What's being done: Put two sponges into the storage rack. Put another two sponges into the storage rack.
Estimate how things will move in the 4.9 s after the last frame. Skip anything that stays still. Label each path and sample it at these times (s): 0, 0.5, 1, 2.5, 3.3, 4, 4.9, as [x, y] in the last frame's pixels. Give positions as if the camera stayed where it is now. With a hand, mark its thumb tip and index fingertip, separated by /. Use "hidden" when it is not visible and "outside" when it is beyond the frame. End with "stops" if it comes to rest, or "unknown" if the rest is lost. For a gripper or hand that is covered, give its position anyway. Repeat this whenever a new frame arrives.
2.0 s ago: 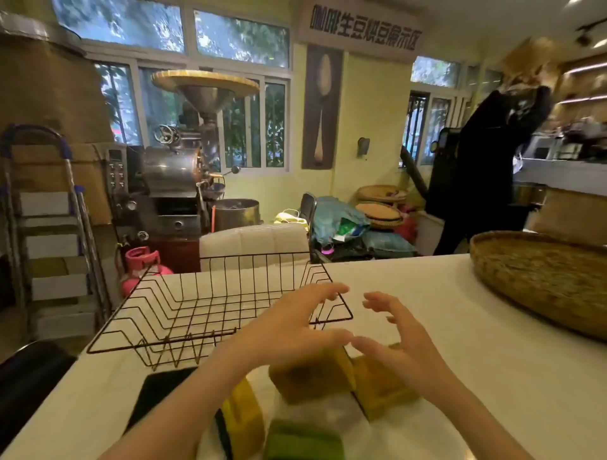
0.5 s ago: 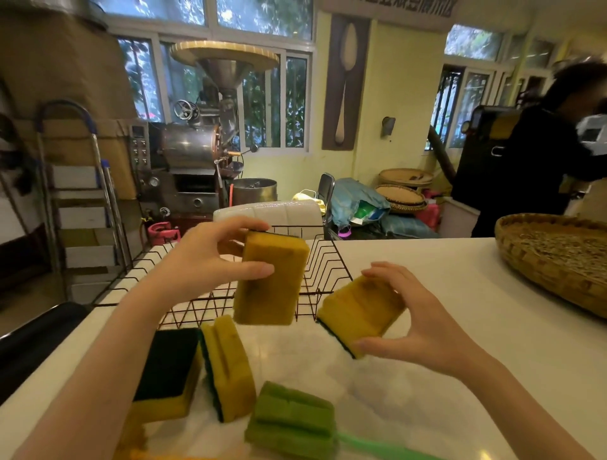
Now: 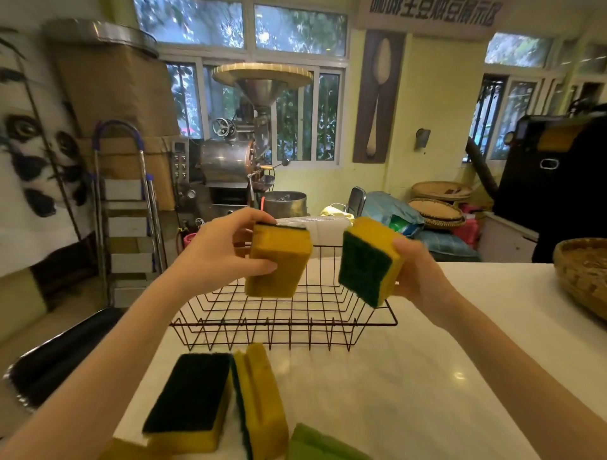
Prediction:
yellow sponge with green scouring pad: [279, 260] [282, 263] [296, 278] [296, 288] [295, 286] [291, 294] [291, 294]
yellow sponge with green scouring pad: [370, 262] [328, 256] [327, 273] [327, 289] [327, 286] [324, 293] [324, 293]
grooved yellow sponge with green scouring pad: [259, 402] [259, 402] [259, 402] [259, 402] [259, 402] [259, 402] [269, 384]
left hand: [277, 265]/[281, 221] [276, 275]/[286, 249] [288, 303]/[297, 276] [295, 301]/[300, 274] [296, 297]/[302, 272] [230, 408]/[239, 313] [192, 452]/[211, 373]
right hand: [378, 248]/[363, 240] [344, 225]/[322, 257] [318, 263]/[329, 268] [323, 301]/[315, 273] [312, 297]/[314, 274] [206, 372]/[225, 320] [248, 368]/[266, 355]

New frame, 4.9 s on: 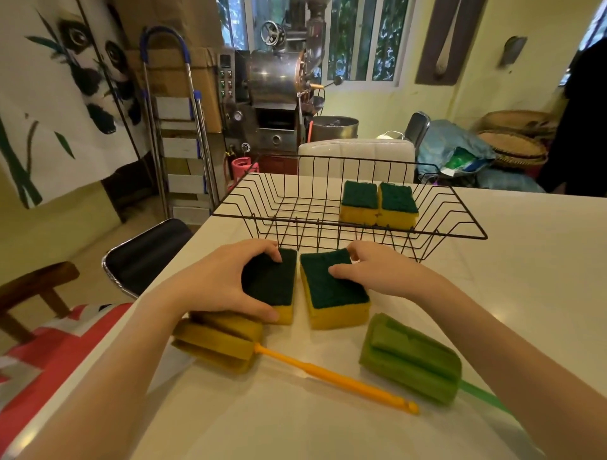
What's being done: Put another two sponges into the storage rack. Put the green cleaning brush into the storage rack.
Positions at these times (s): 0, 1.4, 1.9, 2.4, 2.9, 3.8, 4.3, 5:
yellow sponge with dark green scouring pad: [269, 285] [286, 166] [290, 177] [288, 199] [286, 200] [287, 193] [296, 198] [296, 198]
grooved yellow sponge with green scouring pad: [334, 287] [360, 165] [337, 165] [322, 179] [324, 198] stops
green sponge-headed cleaning brush: [436, 372] [436, 372] [436, 372] [436, 372] [436, 372] [436, 372] [436, 372] [449, 378]
left hand: [284, 320]/[292, 263] [288, 190]/[291, 143] [290, 188]/[299, 160] [294, 205]/[300, 183] [292, 205]/[297, 184] [307, 203]/[313, 174] [414, 266]/[420, 197] [465, 407]/[474, 352]
right hand: [324, 265]/[338, 258] [360, 182]/[354, 140] [331, 172]/[329, 144] [315, 183]/[314, 160] [316, 201]/[313, 179] [320, 202]/[318, 170] [385, 238]/[385, 185] [497, 415]/[484, 380]

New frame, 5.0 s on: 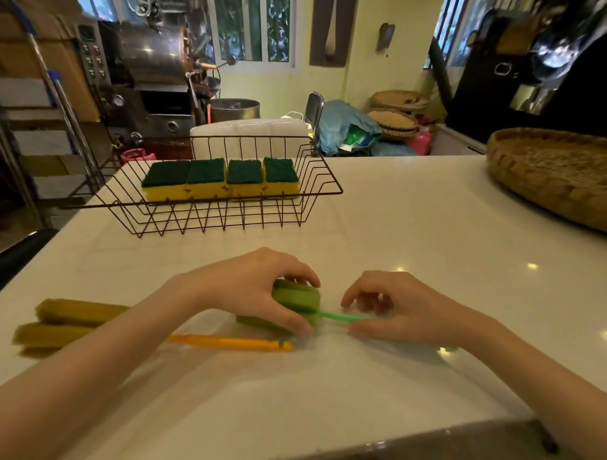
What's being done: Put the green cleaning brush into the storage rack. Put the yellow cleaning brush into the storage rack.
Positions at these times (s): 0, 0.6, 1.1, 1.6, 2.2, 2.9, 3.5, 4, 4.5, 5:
green sponge-headed cleaning brush: [313, 312] [283, 245] [215, 163] [189, 191] [186, 199] stops
yellow sponge-headed cleaning brush: [171, 339] [171, 339] [171, 339] [171, 339] [171, 339] [171, 339] [143, 331] [155, 292] [208, 174] [254, 65]
left hand: [319, 329]/[331, 286] [284, 264]/[300, 223] [209, 179]/[216, 143] [178, 191]/[180, 181] [175, 196]/[180, 184] [158, 203]/[163, 167] [127, 314]/[142, 291] [136, 273]/[152, 264] [152, 91]/[167, 93] [232, 132]/[251, 130]
right hand: [348, 329]/[340, 307] [318, 254]/[320, 253] [261, 162]/[253, 163] [226, 183]/[221, 189] [228, 203]/[217, 202] [170, 212]/[153, 174] [174, 355]/[160, 333] [196, 296]/[177, 291] [240, 191]/[230, 189] [229, 106]/[232, 97]

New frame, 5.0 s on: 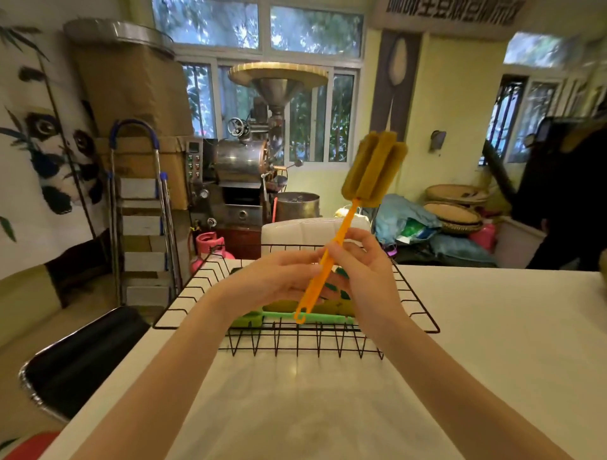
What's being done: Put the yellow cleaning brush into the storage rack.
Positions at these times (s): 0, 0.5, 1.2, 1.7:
yellow sponge-headed cleaning brush: [355, 206] [334, 252] [335, 319] [335, 333]
left hand: [329, 267]/[344, 261] [282, 283]/[292, 281] [286, 320]/[296, 313] [301, 317]/[291, 332]
right hand: [328, 242]/[332, 234] [325, 271]/[317, 265] [345, 324]/[345, 311] [343, 314]/[343, 321]

